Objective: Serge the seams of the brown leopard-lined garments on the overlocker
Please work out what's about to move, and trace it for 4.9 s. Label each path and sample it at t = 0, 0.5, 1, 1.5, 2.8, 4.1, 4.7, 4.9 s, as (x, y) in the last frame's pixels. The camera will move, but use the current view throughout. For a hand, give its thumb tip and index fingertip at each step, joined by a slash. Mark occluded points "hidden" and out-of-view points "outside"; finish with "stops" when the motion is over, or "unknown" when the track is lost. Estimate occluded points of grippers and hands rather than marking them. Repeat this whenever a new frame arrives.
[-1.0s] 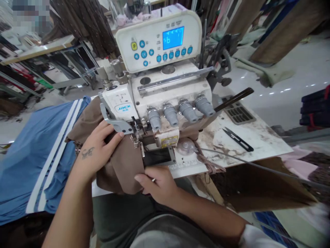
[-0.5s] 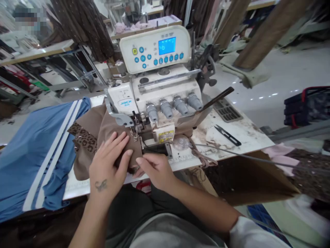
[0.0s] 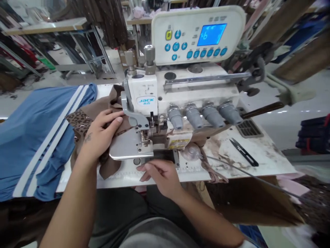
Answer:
brown leopard-lined garment: (98, 121) (99, 152) (148, 207) outside (116, 180) (124, 174) (122, 178) (125, 181)
left hand: (122, 119)/(125, 115) (139, 200)/(140, 189) (126, 213)/(123, 187) outside/(100, 210) (127, 148)/(131, 146) (123, 149)/(129, 144) (122, 150)/(124, 146) (124, 149)/(125, 147)

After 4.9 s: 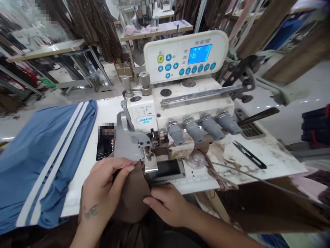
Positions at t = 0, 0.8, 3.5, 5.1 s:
brown leopard-lined garment: (131, 200) (132, 191) (117, 216) (113, 193)
left hand: (129, 166)/(129, 164) (119, 151)/(119, 145) unknown
right hand: (145, 200)/(160, 207) (149, 196)/(164, 207) (144, 217)/(163, 221) (152, 199)/(148, 195)

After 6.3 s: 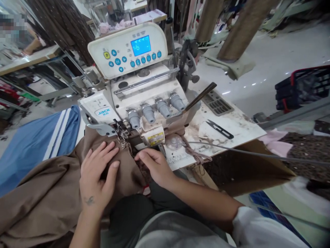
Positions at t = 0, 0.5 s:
left hand: (116, 162)/(118, 150) (115, 157)/(116, 142)
right hand: (137, 154)/(135, 164) (129, 175)/(142, 184)

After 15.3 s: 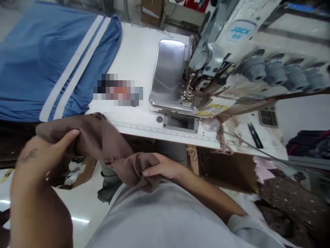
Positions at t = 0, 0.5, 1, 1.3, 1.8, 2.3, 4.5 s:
brown leopard-lined garment: (106, 145) (120, 156) (129, 152) (150, 149) (168, 120) (131, 130) (161, 128)
black smartphone: (119, 91) (129, 88) (147, 74) stops
left hand: (78, 133)/(68, 125) (130, 97)/(124, 73) (124, 72)/(124, 69) (144, 141)/(143, 142) (169, 87)/(162, 85) (88, 127)/(86, 126) (167, 104)/(162, 105)
right hand: (143, 175)/(137, 164) (146, 171)/(152, 168) (152, 155)/(143, 156) (179, 145)/(167, 147) (190, 115)/(188, 110) (141, 159)/(138, 147) (170, 153)/(164, 152)

